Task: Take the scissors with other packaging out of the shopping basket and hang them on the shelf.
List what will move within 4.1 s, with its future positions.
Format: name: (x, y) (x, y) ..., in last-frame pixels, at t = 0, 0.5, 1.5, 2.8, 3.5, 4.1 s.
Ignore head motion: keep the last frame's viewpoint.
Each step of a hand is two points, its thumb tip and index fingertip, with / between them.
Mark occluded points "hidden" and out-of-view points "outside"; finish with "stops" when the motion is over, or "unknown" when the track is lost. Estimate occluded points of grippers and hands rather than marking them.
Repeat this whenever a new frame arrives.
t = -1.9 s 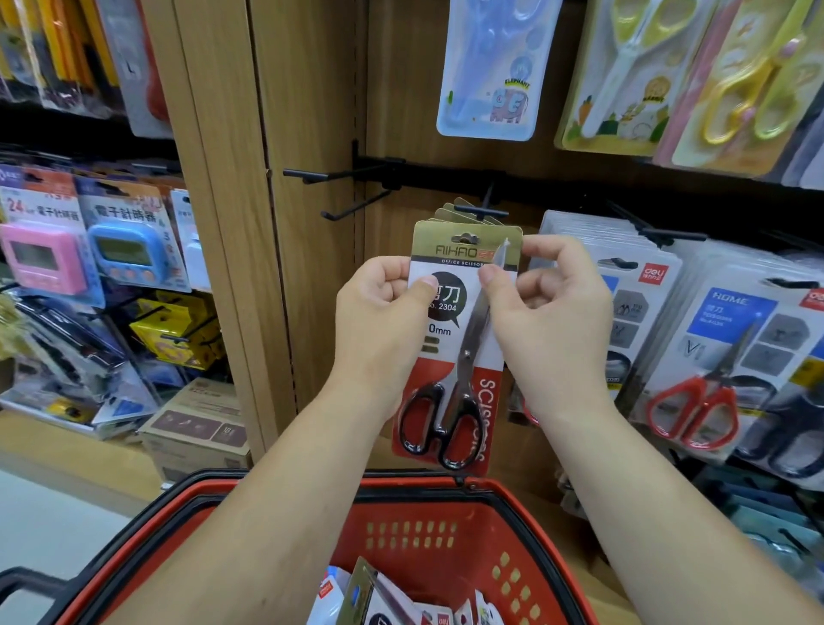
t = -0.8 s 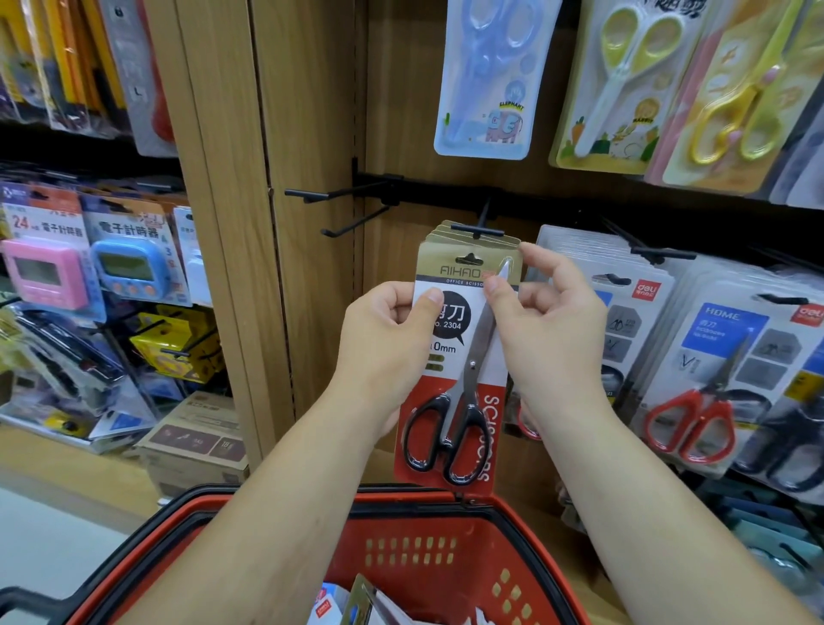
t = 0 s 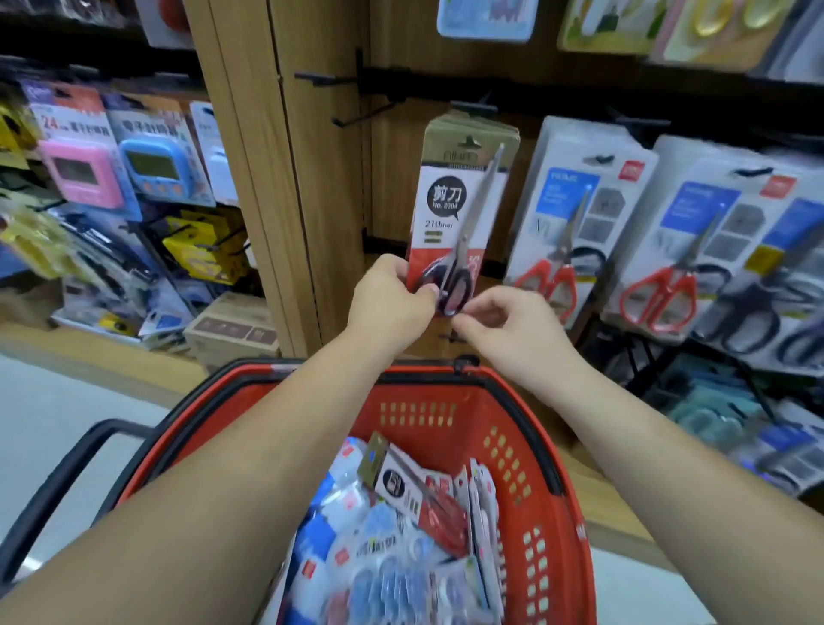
red-handled Aihao scissors pack: (415, 496) (415, 496) (310, 508) (300, 460) (338, 419) (343, 456)
red shopping basket: (367, 509) (342, 553) (200, 541) stops
left hand: (437, 288)/(423, 282) (400, 599)/(370, 570) (223, 538)/(217, 518) (170, 526)/(160, 483) (172, 493)/(163, 466) (262, 481)/(262, 469)
right hand: (457, 329)/(465, 327) (536, 483)/(534, 440) (306, 543)/(329, 520) (247, 410)/(250, 407) (291, 355)/(297, 353) (301, 386)/(305, 387)

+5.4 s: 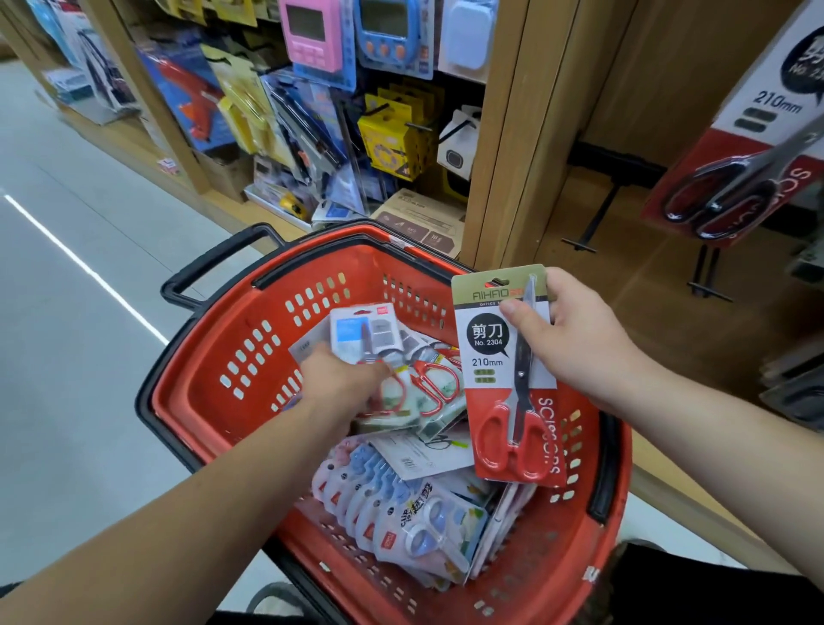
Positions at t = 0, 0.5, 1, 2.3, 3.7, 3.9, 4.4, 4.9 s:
red-handled Aihao scissors pack: (510, 375) (515, 370) (538, 358) (588, 367) outside outside outside outside
red-handled Deli scissors pack: (373, 365) (404, 368) (401, 350) (458, 230) (707, 118) (701, 123) (767, 106) (656, 187)
red-handled Deli scissors pack: (431, 374) hidden hidden (460, 387) (728, 300) (727, 301) (779, 315) (790, 213)
red-handled Deli scissors pack: hidden hidden hidden hidden (692, 370) (682, 379) (770, 410) (755, 381)
left hand: (391, 371)/(369, 358) (425, 364)/(390, 365) (431, 353)/(377, 320) (461, 263)/(422, 158) (715, 127)/outside (718, 121)/outside (749, 130)/outside (671, 179)/(634, 148)
right hand: (505, 295)/(508, 286) (516, 292)/(518, 287) (544, 274)/(543, 271) (609, 230)/(645, 181) outside outside (820, 141)/(768, 148) outside

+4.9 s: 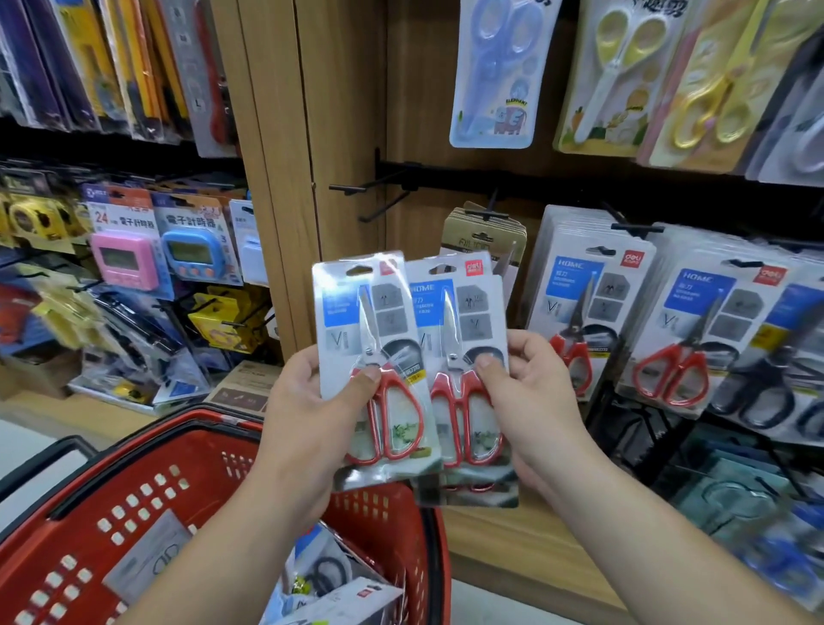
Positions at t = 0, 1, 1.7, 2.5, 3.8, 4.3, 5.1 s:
red-handled Deli scissors pack: (373, 370) (463, 381) (463, 366) (509, 372) (554, 315) (554, 338) (554, 338)
red-handled Deli scissors pack: (461, 367) (602, 341) (606, 283) hidden hidden hidden hidden
red-handled Deli scissors pack: (463, 494) (556, 386) (541, 363) (606, 328) hidden hidden hidden
left hand: (376, 367)/(357, 346) (496, 383)/(469, 339) (478, 363)/(463, 331) (551, 371)/(536, 289) (557, 360)/(533, 289) (532, 366)/(511, 333) outside
right hand: (478, 354)/(482, 342) (646, 297)/(644, 306) (549, 340)/(578, 278) (626, 331)/(662, 279) (578, 363)/(590, 346) (578, 364)/(586, 337) (358, 595)/(374, 577)

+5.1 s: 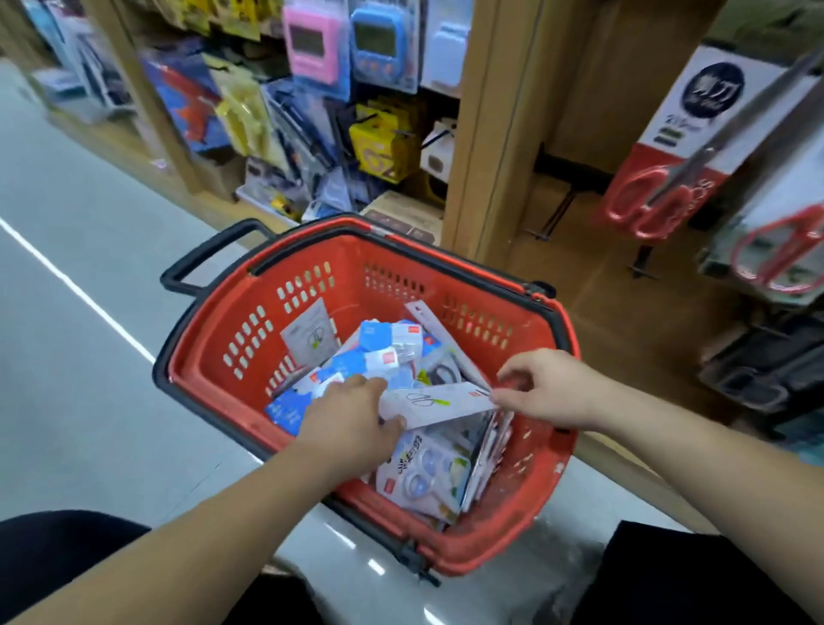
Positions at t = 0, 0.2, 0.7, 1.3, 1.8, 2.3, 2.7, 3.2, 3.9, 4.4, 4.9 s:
red-handled Deli scissors pack: (438, 403) (431, 404) (422, 368) (389, 360) (376, 337) (387, 381) (392, 374) (377, 367) (388, 332) (454, 356) (504, 225)
red-handled Deli scissors pack: (448, 341) (448, 341) (448, 341) (448, 341) (440, 338) (381, 342) (396, 321) (403, 329) (476, 262) (553, 323) (614, 261)
left hand: (407, 412)/(381, 390) (421, 424)/(390, 402) (383, 345)/(359, 378) (337, 333)/(350, 336) (318, 318)/(328, 311) (364, 330)/(370, 342) (365, 323)/(376, 313) (372, 317)/(378, 301) (401, 295)/(413, 294) (454, 326)/(445, 313) (503, 258)/(516, 243)
right hand: (489, 395)/(500, 389) (471, 396)/(481, 386) (441, 342)/(460, 322) (456, 332)/(452, 340) (448, 335)/(447, 346) (396, 371)/(391, 377) (411, 327)/(430, 282) (402, 330)/(398, 306) (467, 260)/(476, 223) (540, 296)/(543, 271) (613, 235)/(624, 221)

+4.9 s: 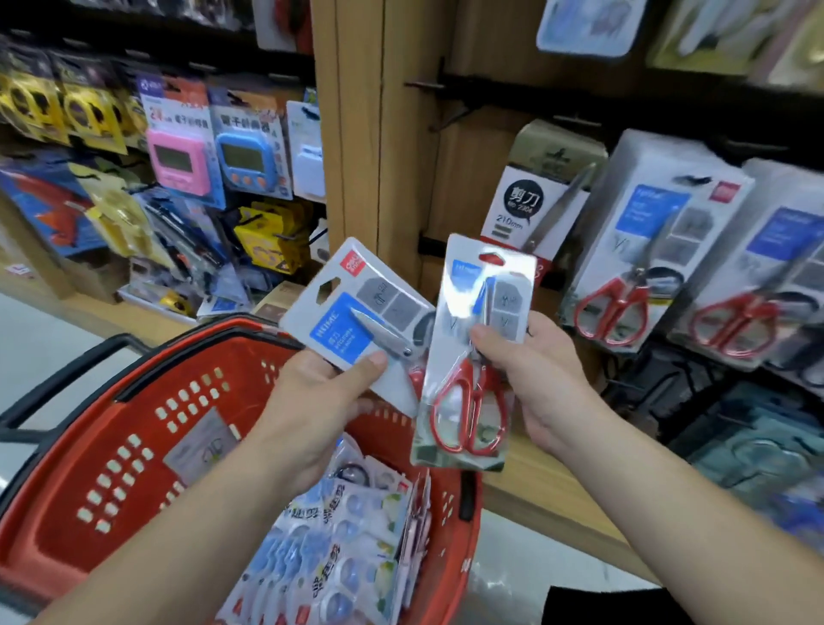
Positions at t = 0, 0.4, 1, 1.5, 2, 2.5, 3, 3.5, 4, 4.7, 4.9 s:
red-handled Deli scissors pack: (373, 329) (482, 281) (547, 247) (632, 259) hidden hidden hidden hidden hidden hidden hidden
red-handled Deli scissors pack: (474, 352) (575, 311) (604, 302) (696, 310) (650, 268) (637, 268) (631, 254) (635, 264) stops
left hand: (377, 360)/(388, 342) (461, 254)/(466, 245) (551, 222)/(539, 218) (647, 242)/(639, 241) (602, 233)/(606, 243) (618, 217)/(617, 229) (620, 210)/(605, 233) (457, 374)/(461, 381) (309, 537)/(298, 539) (335, 483)/(310, 480) (327, 580)/(300, 550)
right hand: (470, 327)/(479, 311) (580, 279)/(648, 227) (610, 277)/(720, 202) (715, 282)/outside (671, 256)/(794, 194) (661, 263)/(729, 220) (629, 283)/(674, 232) (525, 350)/(522, 346) (360, 476)/(370, 476) (373, 467)/(372, 465) (370, 499)/(369, 489)

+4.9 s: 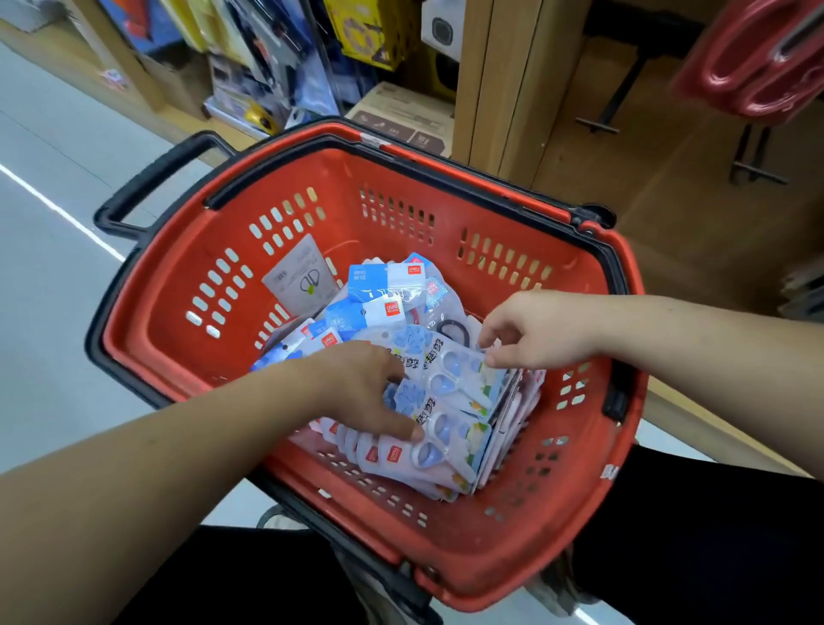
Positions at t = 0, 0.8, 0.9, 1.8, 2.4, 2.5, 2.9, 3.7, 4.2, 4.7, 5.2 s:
light blue kids' scissors pack: (451, 376) (435, 414) (426, 408) (467, 370) (468, 247) (475, 228) (624, 43) outside outside outside hidden
light blue kids' scissors pack: hidden hidden hidden (401, 358) (378, 224) (390, 204) outside outside outside outside outside
light blue kids' scissors pack: hidden hidden hidden hidden (335, 189) (346, 175) outside outside outside outside outside
left hand: (428, 428)/(398, 393) (399, 390)/(375, 369) (394, 389)/(376, 368) (376, 450)/(384, 414) (360, 167)/(369, 157) (361, 68)/(372, 87) outside outside outside outside outside
right hand: (480, 359)/(477, 347) (421, 419)/(413, 364) (409, 422)/(409, 372) (455, 388)/(447, 350) (455, 238)/(457, 173) (470, 202)/(463, 139) outside outside outside outside outside

